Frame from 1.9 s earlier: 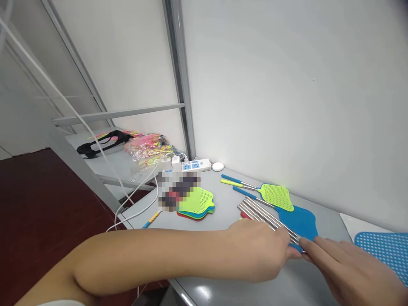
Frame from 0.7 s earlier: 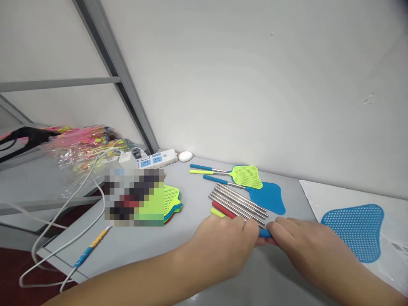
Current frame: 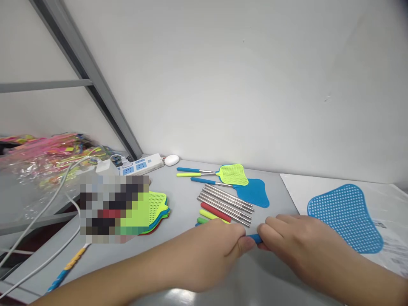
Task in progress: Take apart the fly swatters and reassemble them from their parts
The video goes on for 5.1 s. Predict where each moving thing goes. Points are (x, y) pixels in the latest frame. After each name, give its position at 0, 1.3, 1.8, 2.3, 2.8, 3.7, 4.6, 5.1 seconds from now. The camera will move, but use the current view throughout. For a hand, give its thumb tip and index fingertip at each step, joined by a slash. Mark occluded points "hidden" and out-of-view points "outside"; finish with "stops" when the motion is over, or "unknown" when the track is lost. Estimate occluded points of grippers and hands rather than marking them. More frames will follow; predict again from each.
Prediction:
blue handle grip: (253, 240) outside outside (257, 288) (255, 260) (253, 214) (224, 266) (220, 265)
blue swatter head: (346, 217) outside (377, 222) (319, 192) (310, 177) (327, 179) (360, 192) (353, 207)
metal swatter rod: hidden hidden hidden (273, 259) (275, 235) (274, 200) (293, 197) (279, 195)
left hand: (246, 239)/(231, 257) outside (276, 304)/outside (260, 269)/(244, 304) (250, 268)/(235, 275) (258, 209)/(248, 230) (225, 274)/(221, 274) (215, 266)/(226, 265)
right hand: (275, 238)/(275, 250) outside (269, 262)/(279, 274) (256, 246)/(275, 253) (248, 229)/(275, 235) (258, 199)/(267, 203) (290, 197)/(290, 191) (283, 197)/(278, 194)

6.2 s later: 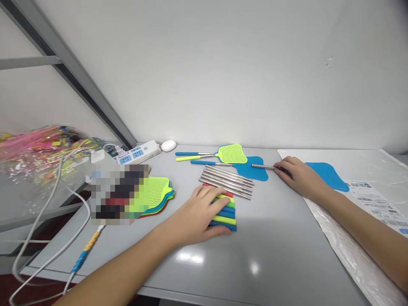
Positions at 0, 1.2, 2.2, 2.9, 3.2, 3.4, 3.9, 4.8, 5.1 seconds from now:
bunch of metal rods: (227, 182) (227, 182) (231, 183) (236, 186) (232, 188) (229, 188) stops
left hand: (232, 234)/(234, 204) (234, 238)/(236, 198) (223, 194)/(227, 178) (241, 193)/(238, 181) (236, 208)/(234, 178) (221, 210)/(221, 180) (198, 173)/(198, 162) (187, 170)/(194, 165) (188, 168)/(198, 163)

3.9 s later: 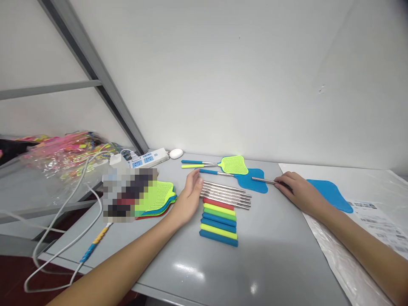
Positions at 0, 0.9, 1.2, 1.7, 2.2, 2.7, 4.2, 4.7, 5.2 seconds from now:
metal swatter rod: (275, 182) (274, 182) (275, 184) (274, 182) (274, 183) (276, 183) outside outside outside
left hand: (201, 179)/(201, 170) (191, 176)/(198, 172) (192, 174)/(201, 170) (191, 174)/(202, 170) (222, 210)/(224, 185) (223, 256)/(232, 203) outside outside outside
right hand: (276, 185)/(274, 184) (276, 186)/(273, 184) (276, 186)/(274, 183) (276, 186)/(273, 184) (276, 186)/(274, 184) (277, 185)/(274, 183) outside outside outside/(294, 302)

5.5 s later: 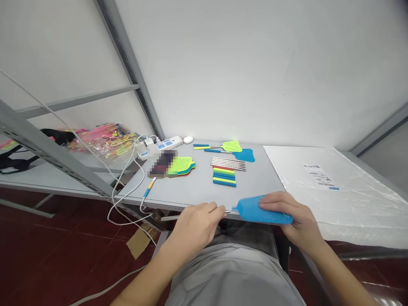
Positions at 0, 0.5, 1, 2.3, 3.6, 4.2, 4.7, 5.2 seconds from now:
blue swatter head: (263, 211) (227, 203) (181, 173) (179, 169) (179, 165) stops
metal swatter rod: (194, 215) (202, 214) (168, 207) (159, 194) (212, 165) (240, 131) (227, 150) (225, 153)
left hand: (218, 214)/(219, 217) (225, 216)/(217, 211) (179, 177)/(182, 180) (156, 177)/(162, 179) (190, 151)/(215, 161) (230, 144)/(230, 150) (216, 150)/(218, 152) (206, 153)/(214, 153)
right hand: (272, 212)/(261, 209) (235, 191)/(228, 201) (184, 189)/(172, 174) (194, 165)/(178, 163) (221, 182)/(220, 194) (235, 138)/(231, 140) (239, 154)/(237, 156) (240, 156)/(236, 159)

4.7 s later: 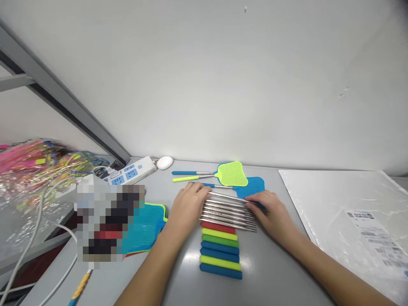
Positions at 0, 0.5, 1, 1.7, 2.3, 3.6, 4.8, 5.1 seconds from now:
metal swatter rod: (228, 197) (224, 201) (221, 204) (227, 209) stops
left hand: (209, 194)/(212, 192) (192, 200)/(207, 195) (197, 203)/(208, 193) (213, 202)/(217, 191) (247, 285)/(234, 227) (214, 276)/(202, 229) (240, 298)/(230, 232) (253, 263)/(247, 213)
right hand: (249, 204)/(245, 203) (250, 204)/(243, 205) (247, 207)/(241, 205) (246, 209)/(240, 206) (243, 216)/(239, 203) (219, 279)/(242, 240) (238, 267)/(249, 238) (258, 270)/(267, 243)

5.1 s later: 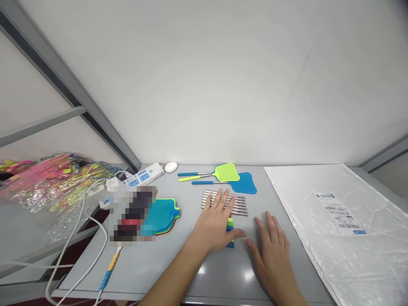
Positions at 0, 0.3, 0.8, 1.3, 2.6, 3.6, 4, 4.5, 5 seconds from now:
lime green fly swatter: (215, 173) (215, 173) (215, 173) (215, 173) (215, 173) (215, 173) (215, 173) (220, 171) (281, 219)
left hand: (244, 230)/(238, 196) (239, 210)/(234, 192) (227, 196)/(226, 195) (224, 197)/(224, 190) (219, 239)/(208, 212) (216, 248)/(205, 218) (214, 239)/(205, 212) (215, 247)/(206, 217) (214, 253)/(209, 225)
right hand: (250, 238)/(256, 219) (241, 241)/(248, 218) (217, 238)/(227, 211) (218, 232)/(225, 208) (222, 249)/(231, 216) (236, 249)/(239, 226) (217, 196)/(215, 193) (203, 176)/(204, 178) (255, 235)/(256, 235)

